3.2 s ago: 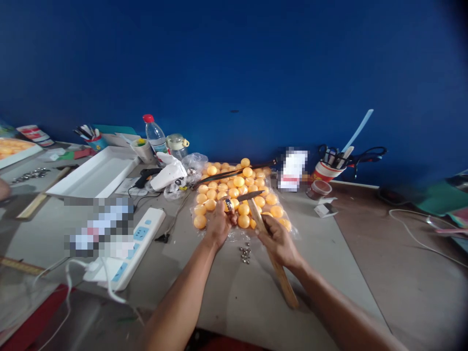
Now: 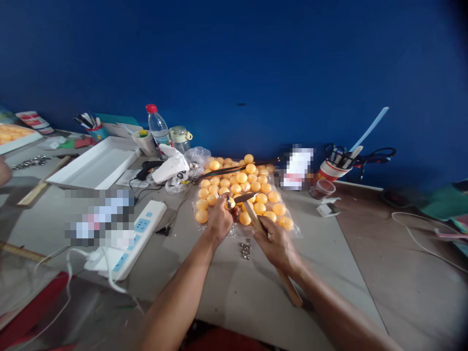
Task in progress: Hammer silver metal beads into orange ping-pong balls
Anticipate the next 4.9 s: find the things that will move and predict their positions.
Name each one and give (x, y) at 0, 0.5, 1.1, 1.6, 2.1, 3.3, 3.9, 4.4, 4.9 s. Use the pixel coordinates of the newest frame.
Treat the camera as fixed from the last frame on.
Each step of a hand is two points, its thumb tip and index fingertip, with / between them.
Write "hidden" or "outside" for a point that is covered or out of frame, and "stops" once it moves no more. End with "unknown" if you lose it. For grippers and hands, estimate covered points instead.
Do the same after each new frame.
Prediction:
left hand: (226, 193)/(231, 194) (228, 194)/(231, 189) (234, 200)/(232, 193) (232, 199)/(230, 189) (231, 197)/(231, 189) stops

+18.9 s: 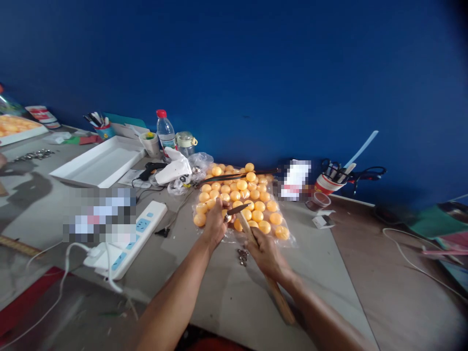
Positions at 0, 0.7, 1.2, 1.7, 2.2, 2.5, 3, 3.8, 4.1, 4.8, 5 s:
wooden-handled hammer: (262, 259) (263, 259) (260, 260) (265, 255) (266, 255) (272, 247) (271, 248) (288, 259) (290, 257) (291, 262) (293, 263)
orange ping-pong ball: (225, 214) (225, 215) (224, 216) (223, 216) (220, 214) (223, 209) (223, 203) (219, 206) (220, 205) (223, 207) (224, 207)
left hand: (224, 195)/(225, 204) (221, 194)/(224, 204) (213, 192)/(224, 202) (211, 194)/(223, 202) (207, 197)/(221, 202) (215, 195)/(222, 199) (223, 196)/(226, 200) (210, 194)/(223, 203) (215, 195)/(221, 201) (220, 202)/(222, 199) (221, 203)/(222, 200)
right hand: (248, 241)/(250, 244) (247, 241)/(249, 245) (247, 242)/(252, 246) (250, 240)/(254, 244) (252, 236)/(256, 240) (259, 232)/(258, 228) (260, 236)/(255, 231) (279, 262)/(268, 251) (278, 255)/(270, 246) (250, 241)/(241, 235) (244, 238)/(237, 235)

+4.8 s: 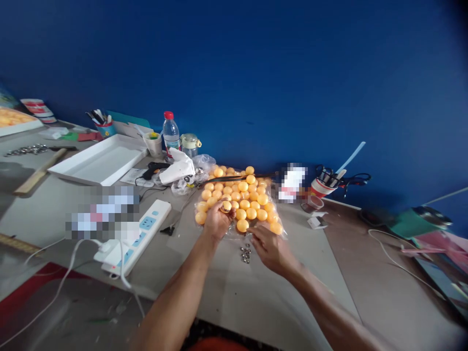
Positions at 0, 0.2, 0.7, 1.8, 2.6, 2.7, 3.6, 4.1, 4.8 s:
orange ping-pong ball: (227, 207) (228, 207) (228, 207) (231, 204) (231, 204) (232, 205) (251, 227) (256, 230) (254, 225)
left hand: (225, 202)/(226, 199) (226, 203)/(226, 200) (228, 199)/(229, 201) (230, 202)/(232, 196) (231, 201)/(233, 196) (231, 202)/(233, 196) (259, 221)/(255, 225) (264, 234)/(266, 231) (266, 224)/(262, 230)
right hand: (253, 238)/(245, 234) (248, 236)/(241, 233) (245, 242)/(243, 244) (251, 251)/(242, 247) (248, 239)/(243, 241) (247, 239)/(242, 241) (268, 218)/(265, 221) (265, 219)/(263, 222) (262, 227)/(262, 227)

